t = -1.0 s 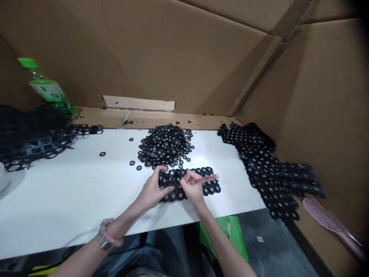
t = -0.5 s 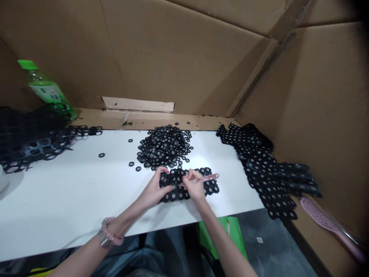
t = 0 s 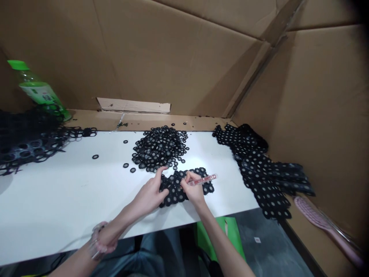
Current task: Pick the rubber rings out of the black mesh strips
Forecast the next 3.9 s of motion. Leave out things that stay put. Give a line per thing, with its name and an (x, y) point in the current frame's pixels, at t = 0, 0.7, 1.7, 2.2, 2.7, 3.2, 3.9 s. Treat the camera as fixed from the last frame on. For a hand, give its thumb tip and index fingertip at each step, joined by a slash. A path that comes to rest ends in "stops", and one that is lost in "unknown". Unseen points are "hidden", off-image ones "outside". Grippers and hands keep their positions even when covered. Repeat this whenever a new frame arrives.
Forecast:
black rubber mesh strip with rings: (182, 188) (182, 186) (181, 185) (181, 185) (175, 189) (171, 193) (172, 195)
left hand: (164, 189)/(167, 169) (171, 188)/(169, 171) (171, 184)/(167, 172) (172, 184)/(167, 174) (163, 181)/(159, 170) (179, 192)/(173, 181) (181, 194)/(174, 186)

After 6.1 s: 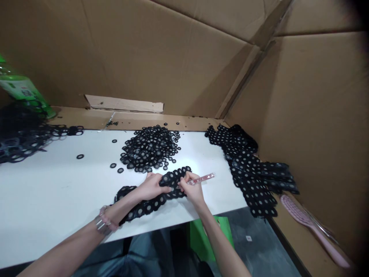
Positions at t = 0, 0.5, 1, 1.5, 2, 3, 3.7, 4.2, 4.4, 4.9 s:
black rubber mesh strip with rings: (156, 199) (155, 199) (156, 198) (157, 198) (156, 198) (154, 194) (156, 192) stops
pink tweezers: (198, 180) (190, 185) (199, 181) (201, 181) (200, 181) (202, 180) (206, 181) (205, 180) (205, 179) (202, 179)
left hand: (172, 188)/(163, 187) (170, 187)/(164, 190) (175, 187)/(163, 185) (178, 186)/(167, 183) (174, 186)/(167, 184) (170, 187)/(163, 183) (174, 185)/(169, 182) (182, 181)/(175, 181) (178, 180)/(177, 180) (178, 182)/(176, 176)
right hand: (181, 179)/(187, 184) (176, 182)/(183, 190) (182, 176)/(190, 184) (183, 176)/(190, 183) (184, 176)/(190, 183) (186, 175)/(193, 183) (190, 173)/(196, 182) (189, 172)/(195, 180) (189, 173)/(194, 181) (187, 174)/(193, 180)

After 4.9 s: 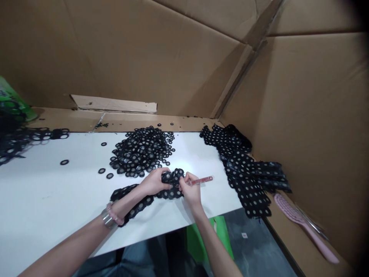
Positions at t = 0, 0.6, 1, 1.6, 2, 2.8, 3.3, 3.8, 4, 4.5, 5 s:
black rubber mesh strip with rings: (149, 196) (149, 197) (148, 197) (147, 198) (147, 199) (147, 200) (146, 200) (146, 197) (145, 196) (142, 196) (130, 214)
pink tweezers: (197, 182) (195, 182) (199, 181) (196, 184) (196, 183) (191, 184) (193, 183) (207, 186) (209, 187) (217, 191) (243, 218)
left hand: (172, 186)/(170, 180) (170, 187)/(171, 179) (171, 185)/(171, 178) (171, 188)/(164, 184) (171, 187)/(169, 185) (171, 189)/(170, 185) (171, 189)/(171, 186) (165, 186)/(160, 170) (170, 165)/(177, 164) (172, 180)/(173, 184) (188, 156)/(179, 153)
right hand: (181, 177)/(187, 184) (179, 178)/(185, 185) (182, 176)/(187, 183) (181, 179)/(186, 186) (180, 181)/(185, 186) (176, 183)/(182, 189) (177, 182)/(183, 188) (193, 175)/(198, 184) (196, 174)/(200, 185) (204, 175)/(207, 187) (228, 190)/(231, 205)

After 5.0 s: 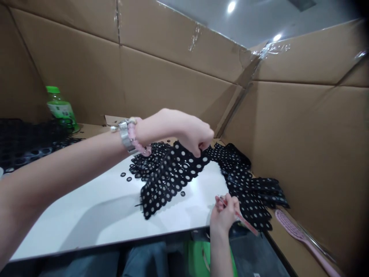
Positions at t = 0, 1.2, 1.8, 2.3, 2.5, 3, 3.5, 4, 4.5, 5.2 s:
black rubber mesh strip with rings: (171, 175) (158, 214) (156, 213) (160, 215) stops
pink tweezers: (239, 217) (159, 191) (150, 195) (164, 186) (159, 185) (151, 188) (167, 188) (165, 187) (167, 185) (173, 188)
left hand: (197, 156)/(191, 154) (133, 195)/(122, 200) (133, 193)/(125, 201) (137, 188)/(131, 193) (135, 188)/(131, 194) (135, 189)/(133, 195) (140, 191)/(139, 191) (140, 193)/(140, 188) (140, 191)/(139, 186) (147, 191)/(142, 199)
right hand: (227, 193)/(230, 207) (143, 186)/(149, 193) (139, 189)/(142, 198) (149, 178)/(153, 186) (144, 182)/(149, 189) (140, 185)/(143, 192) (152, 182)/(156, 189) (150, 185)/(154, 191) (152, 182)/(156, 189) (157, 188)/(161, 191)

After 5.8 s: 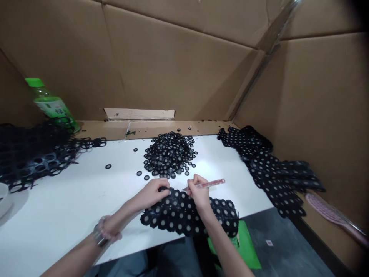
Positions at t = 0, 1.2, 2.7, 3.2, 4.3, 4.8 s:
pink tweezers: (206, 185) (209, 187) (213, 189) stops
left hand: (169, 189)/(168, 195) (182, 189)/(176, 198) (191, 193)/(183, 200) (190, 192)/(184, 200) (192, 195)/(188, 199) (194, 194)/(191, 199)
right hand: (186, 179)/(193, 187) (191, 183)/(198, 189) (197, 188)/(203, 193) (197, 188)/(204, 194) (200, 189)/(206, 194) (200, 188)/(207, 195)

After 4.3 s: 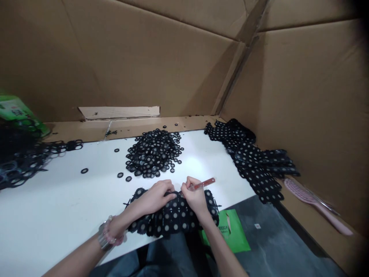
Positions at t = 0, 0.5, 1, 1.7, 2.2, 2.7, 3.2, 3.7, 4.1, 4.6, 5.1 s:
pink tweezers: (199, 185) (198, 185) (205, 185) (215, 185) (211, 186) (215, 186) (219, 189) (212, 190) (226, 189) (223, 190) (220, 188)
left hand: (176, 194)/(172, 198) (177, 192)/(175, 197) (183, 193)/(174, 201) (182, 188)/(178, 199) (188, 192)/(183, 197) (188, 192)/(183, 198) (192, 191)/(188, 196) (191, 191)/(188, 197) (190, 191)/(188, 195) (196, 188)/(194, 195) (196, 190)/(193, 194)
right hand: (184, 186)/(190, 191) (184, 185)/(190, 191) (189, 185)/(195, 191) (196, 181)/(204, 187) (195, 185)/(202, 191) (197, 183)/(204, 189) (200, 184)/(208, 191) (198, 187)/(204, 194) (206, 180)/(212, 190) (204, 182)/(211, 191) (203, 183)/(209, 191)

